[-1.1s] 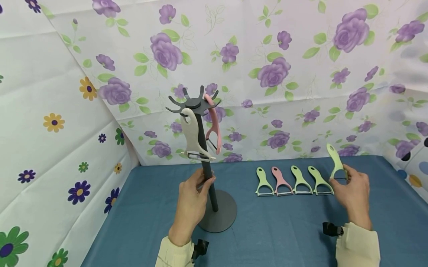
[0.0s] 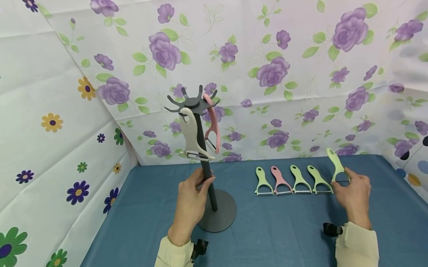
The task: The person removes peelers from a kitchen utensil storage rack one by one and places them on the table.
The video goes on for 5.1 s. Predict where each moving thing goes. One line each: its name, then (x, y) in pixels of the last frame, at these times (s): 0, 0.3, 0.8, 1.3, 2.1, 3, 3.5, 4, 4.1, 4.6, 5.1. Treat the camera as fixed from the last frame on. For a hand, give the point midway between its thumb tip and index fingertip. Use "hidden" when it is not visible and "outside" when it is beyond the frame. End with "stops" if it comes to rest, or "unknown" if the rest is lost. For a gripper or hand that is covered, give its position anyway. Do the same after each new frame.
light green peeler: (338, 165) (337, 167) (338, 170) (338, 172) (338, 175) (338, 179) (338, 179) (336, 178) stops
right hand: (336, 173) (337, 174) (338, 177) (338, 179) (339, 181) (339, 185) (342, 186) (340, 186) stops

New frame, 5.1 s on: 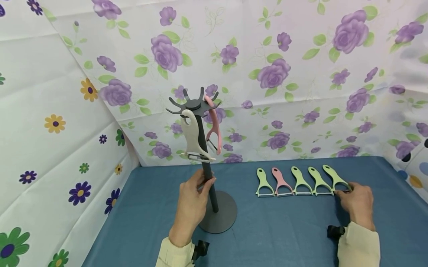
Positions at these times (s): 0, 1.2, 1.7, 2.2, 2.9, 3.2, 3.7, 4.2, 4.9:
white peeler: (192, 139) (200, 138) (210, 137) (215, 137) (215, 137) (215, 137) (215, 138) (218, 133) (229, 136)
left hand: (213, 175) (213, 174) (215, 175) (211, 168) (212, 156) stops
right hand: (340, 186) (301, 160) (273, 155) (244, 157) (217, 153) (210, 152) (210, 151) (213, 148) (223, 152)

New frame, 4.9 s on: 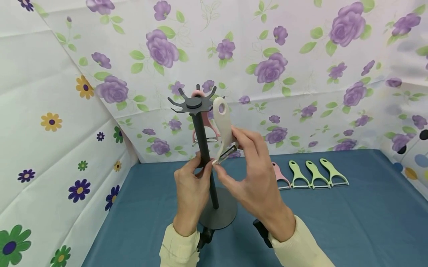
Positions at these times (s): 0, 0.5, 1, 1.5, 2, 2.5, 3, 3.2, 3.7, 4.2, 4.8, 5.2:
white peeler: (225, 132) (234, 136) (246, 138) (262, 141) (272, 146) (277, 147) (276, 148) (276, 148) (277, 149) (285, 149) (292, 149) (295, 150)
right hand: (220, 148) (228, 150) (240, 152) (254, 155) (265, 159) (269, 159) (270, 161) (270, 160) (271, 160) (278, 161) (284, 161) (287, 161)

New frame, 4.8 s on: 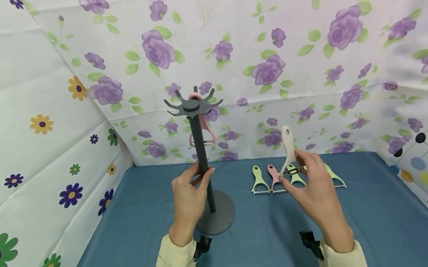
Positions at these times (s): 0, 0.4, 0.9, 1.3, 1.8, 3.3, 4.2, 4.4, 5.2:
white peeler: (290, 152) (293, 153) (298, 153) (301, 154) (308, 155) (326, 158) (329, 159) stops
right hand: (282, 164) (285, 164) (290, 165) (294, 166) (300, 167) (315, 169) (318, 169) stops

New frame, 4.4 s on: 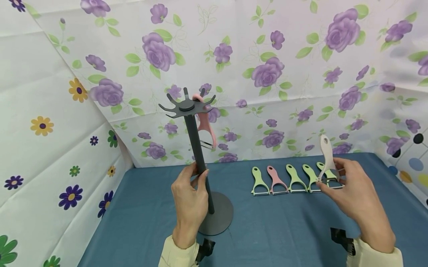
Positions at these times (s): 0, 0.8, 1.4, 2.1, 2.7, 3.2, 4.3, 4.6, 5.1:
white peeler: (328, 159) (329, 160) (330, 161) (330, 161) (330, 163) (330, 166) (333, 172) (333, 174) (335, 177)
right hand: (318, 170) (320, 171) (321, 171) (322, 172) (321, 173) (322, 175) (327, 182) (329, 184) (331, 186)

